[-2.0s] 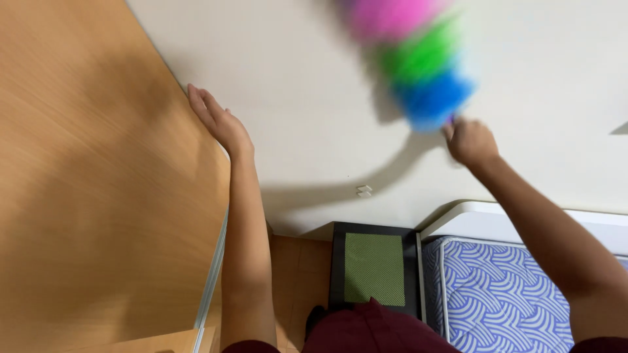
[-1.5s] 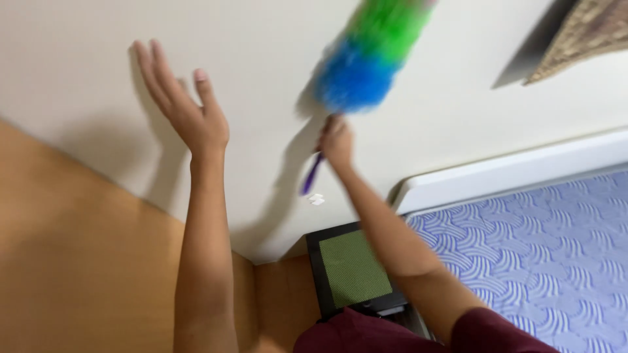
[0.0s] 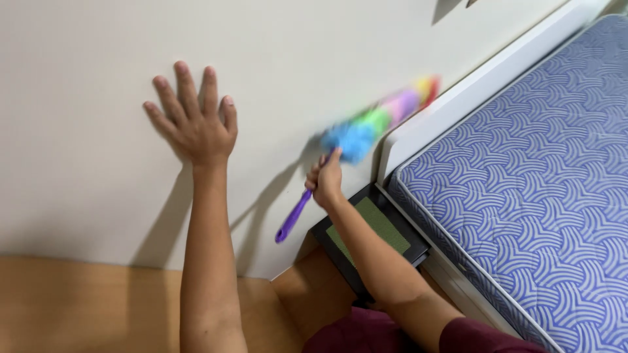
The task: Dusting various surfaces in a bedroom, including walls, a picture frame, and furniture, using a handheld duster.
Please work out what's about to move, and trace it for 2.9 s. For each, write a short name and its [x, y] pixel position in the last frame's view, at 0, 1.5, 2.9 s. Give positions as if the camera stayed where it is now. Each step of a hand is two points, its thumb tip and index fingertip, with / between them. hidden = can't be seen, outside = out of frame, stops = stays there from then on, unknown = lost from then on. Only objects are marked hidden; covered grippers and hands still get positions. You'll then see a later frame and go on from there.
rainbow duster with purple handle: [371, 124] [272, 154] [270, 186]
left hand: [220, 98]/[206, 71] [241, 165]/[237, 156] [258, 300]/[258, 294]
right hand: [340, 147]/[324, 165] [363, 129]/[356, 127] [342, 172]/[326, 166]

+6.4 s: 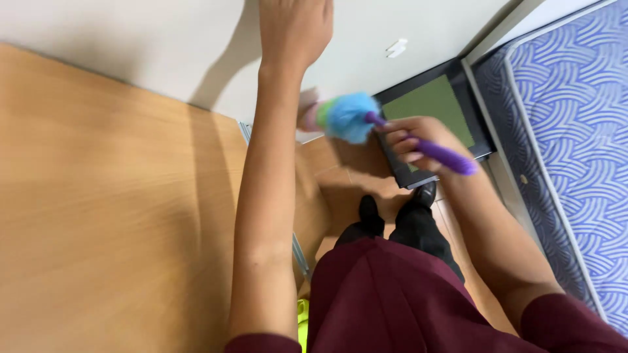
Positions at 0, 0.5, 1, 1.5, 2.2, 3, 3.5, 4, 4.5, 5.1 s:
rainbow duster with purple handle: [332, 116] [385, 142] outside [434, 83] [389, 68] [412, 111] [255, 295] outside hidden outside
left hand: [331, 2]/[323, 7] [354, 117]/[348, 116] [494, 36]/outside [379, 206]/[366, 198] [414, 174]/[403, 164] [414, 235]/[403, 231] outside outside outside outside
right hand: [393, 127]/[395, 132] [471, 238]/[462, 212] outside [475, 39]/[476, 38] [471, 33]/[481, 25] [483, 110]/[485, 110] [402, 284]/[389, 283] outside unknown

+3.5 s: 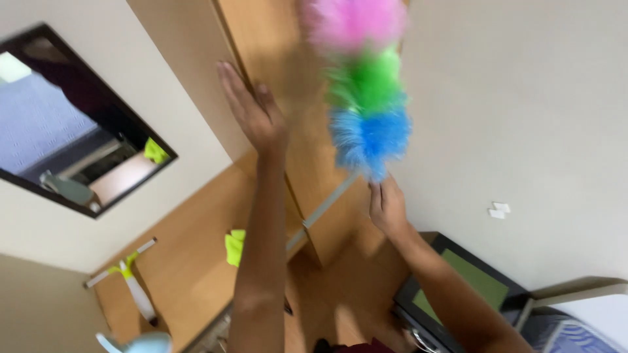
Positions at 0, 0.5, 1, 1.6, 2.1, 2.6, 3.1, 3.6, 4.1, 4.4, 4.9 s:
rainbow duster with purple handle: [365, 83] [322, 6] outside outside [334, 134] [326, 121] [283, 160] [314, 64] [332, 30] [303, 13] [321, 120]
left hand: [261, 85]/[225, 65] [244, 89]/[218, 66] [241, 91]/[217, 69] [242, 89]/[218, 70] [237, 94]/[213, 74] [233, 96]/[211, 73] [206, 100]/[218, 75] [221, 96]/[210, 72] [224, 100]/[210, 74] stops
right hand: [376, 181]/[375, 169] [310, 108]/[320, 84] outside [360, 47]/[369, 30] [312, 187]/[314, 181] [290, 188]/[281, 193] [262, 220]/[260, 227] [285, 159]/[284, 167] [294, 119]/[292, 126] [274, 113]/[272, 123] [279, 181]/[268, 193]

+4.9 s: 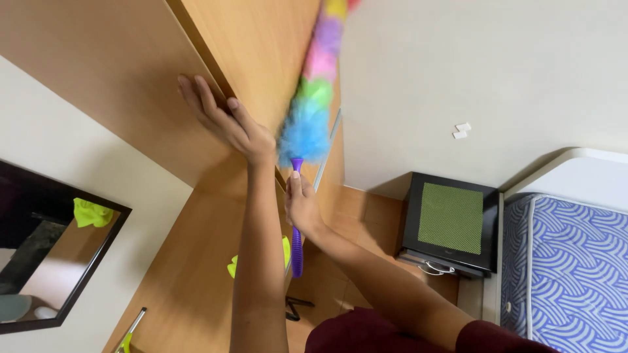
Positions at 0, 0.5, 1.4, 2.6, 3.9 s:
rainbow duster with purple handle: [315, 94] [329, 198] [319, 162] [325, 216] [288, 175]
left hand: [230, 100]/[198, 77] [240, 110]/[207, 87] [276, 157]/[255, 148] [273, 170]/[252, 171] [263, 168]/[250, 158]
right hand: [295, 174]/[288, 191] [325, 237]/[321, 249] [309, 210]/[302, 224] [315, 244]/[310, 256] [348, 225]/[351, 229]

